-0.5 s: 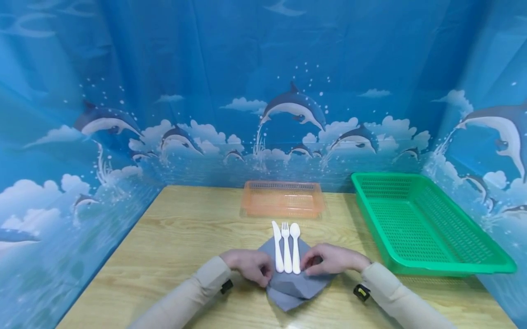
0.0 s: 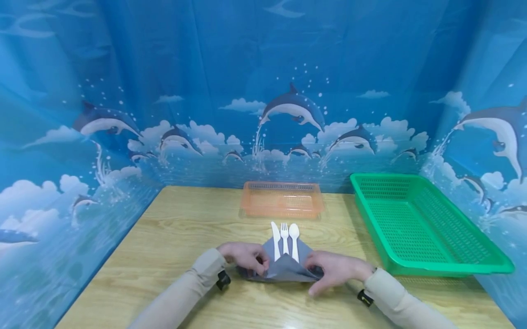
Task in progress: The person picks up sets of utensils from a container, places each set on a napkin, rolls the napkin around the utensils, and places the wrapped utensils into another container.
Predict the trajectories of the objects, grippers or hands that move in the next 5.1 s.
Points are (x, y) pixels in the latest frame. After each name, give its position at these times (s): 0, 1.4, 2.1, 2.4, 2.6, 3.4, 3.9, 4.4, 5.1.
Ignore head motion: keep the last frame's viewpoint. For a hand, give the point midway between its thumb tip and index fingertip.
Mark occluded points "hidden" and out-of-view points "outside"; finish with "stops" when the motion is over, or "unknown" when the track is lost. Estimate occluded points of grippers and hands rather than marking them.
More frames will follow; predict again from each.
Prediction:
gray cloth napkin: (286, 268) (286, 257) (286, 257) (285, 257) (286, 258) (291, 257) stops
left hand: (262, 276) (268, 252) (269, 251) (269, 251) (274, 244) (295, 263) stops
right hand: (305, 281) (305, 257) (300, 254) (299, 254) (301, 253) (301, 251) (304, 252) (304, 256) (302, 258)

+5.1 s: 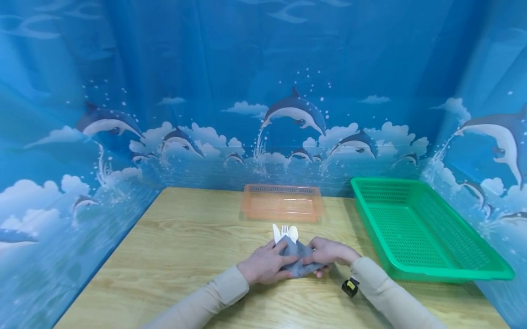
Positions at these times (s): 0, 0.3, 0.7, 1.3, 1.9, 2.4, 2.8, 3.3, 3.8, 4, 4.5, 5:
left hand: (296, 267) (296, 267) (296, 267) (297, 267) (294, 265) (289, 262) (285, 267) (282, 269) (276, 274) stops
right hand: (302, 262) (303, 261) (302, 259) (297, 251) (292, 249) (290, 245) (285, 258) (281, 261) (285, 249) (283, 251) stops

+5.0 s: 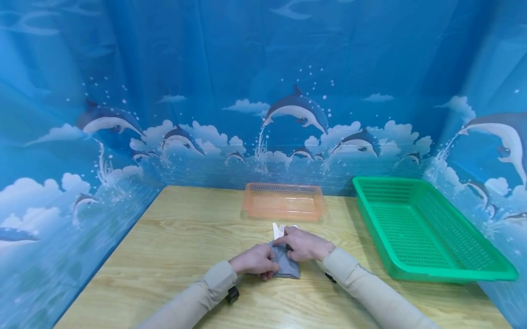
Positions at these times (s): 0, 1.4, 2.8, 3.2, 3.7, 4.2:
left hand: (274, 273) (273, 273) (271, 272) (266, 276) (264, 268) (264, 264)
right hand: (280, 249) (281, 253) (281, 261) (279, 261) stops

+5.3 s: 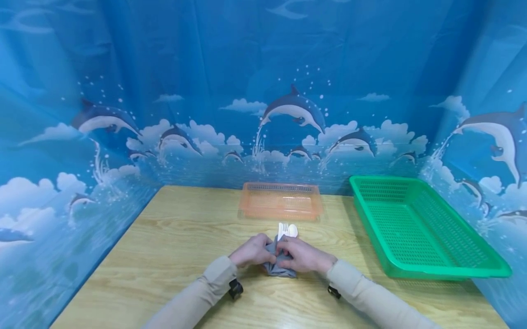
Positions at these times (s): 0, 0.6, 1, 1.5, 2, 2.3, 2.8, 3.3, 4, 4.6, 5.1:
gray cloth napkin: (281, 260) (282, 261) (283, 261) (286, 262) (290, 260) (290, 259) (285, 257) (286, 255) (285, 243) stops
white plastic utensil set: (287, 230) (287, 230) (287, 230) (287, 230) (287, 229) (288, 230) (284, 230) (286, 227) (286, 213) stops
left hand: (273, 261) (276, 262) (279, 260) (282, 253) (284, 251) (281, 252) (279, 253) (289, 263) (289, 248) (292, 243) (293, 245)
right hand: (275, 261) (278, 264) (279, 264) (281, 261) (288, 252) (297, 274) (296, 272) (297, 273) (296, 268) (294, 258) (295, 261)

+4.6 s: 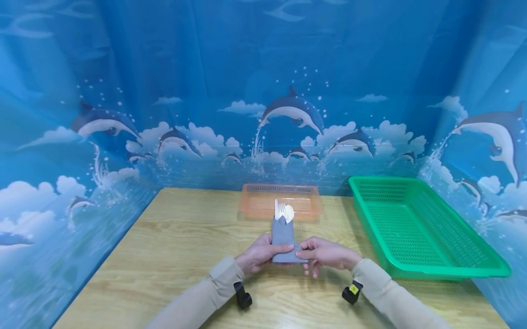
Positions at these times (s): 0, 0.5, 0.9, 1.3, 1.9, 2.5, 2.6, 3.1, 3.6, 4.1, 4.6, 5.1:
gray cloth napkin: (283, 239) (284, 241) (281, 236) (282, 233) (282, 231) (283, 230) (284, 230) (285, 230) (288, 232) (290, 233) (288, 230) (286, 227)
white plastic utensil set: (283, 211) (285, 212) (279, 207) (277, 206) (279, 203) (282, 201) (284, 200) (286, 198) (288, 199) (291, 201) (288, 198) (284, 195)
left hand: (291, 244) (293, 246) (290, 238) (291, 234) (291, 231) (291, 230) (292, 232) (293, 236) (297, 240) (298, 241) (296, 238) (295, 234)
right hand: (294, 259) (294, 262) (291, 252) (294, 246) (292, 246) (287, 243) (288, 243) (292, 227) (294, 217) (296, 213) (294, 217) (294, 222)

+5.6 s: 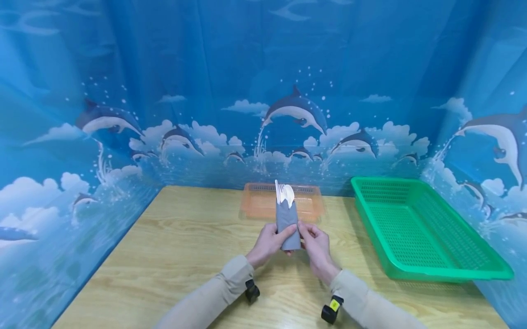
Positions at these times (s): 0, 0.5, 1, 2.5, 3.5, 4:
gray cloth napkin: (287, 224) (285, 223) (284, 222) (293, 226) (340, 219) (386, 216)
white plastic utensil set: (284, 193) (282, 192) (280, 190) (295, 194) (339, 186) (384, 187)
right hand: (297, 224) (294, 228) (293, 233) (297, 235) (347, 226) (394, 223)

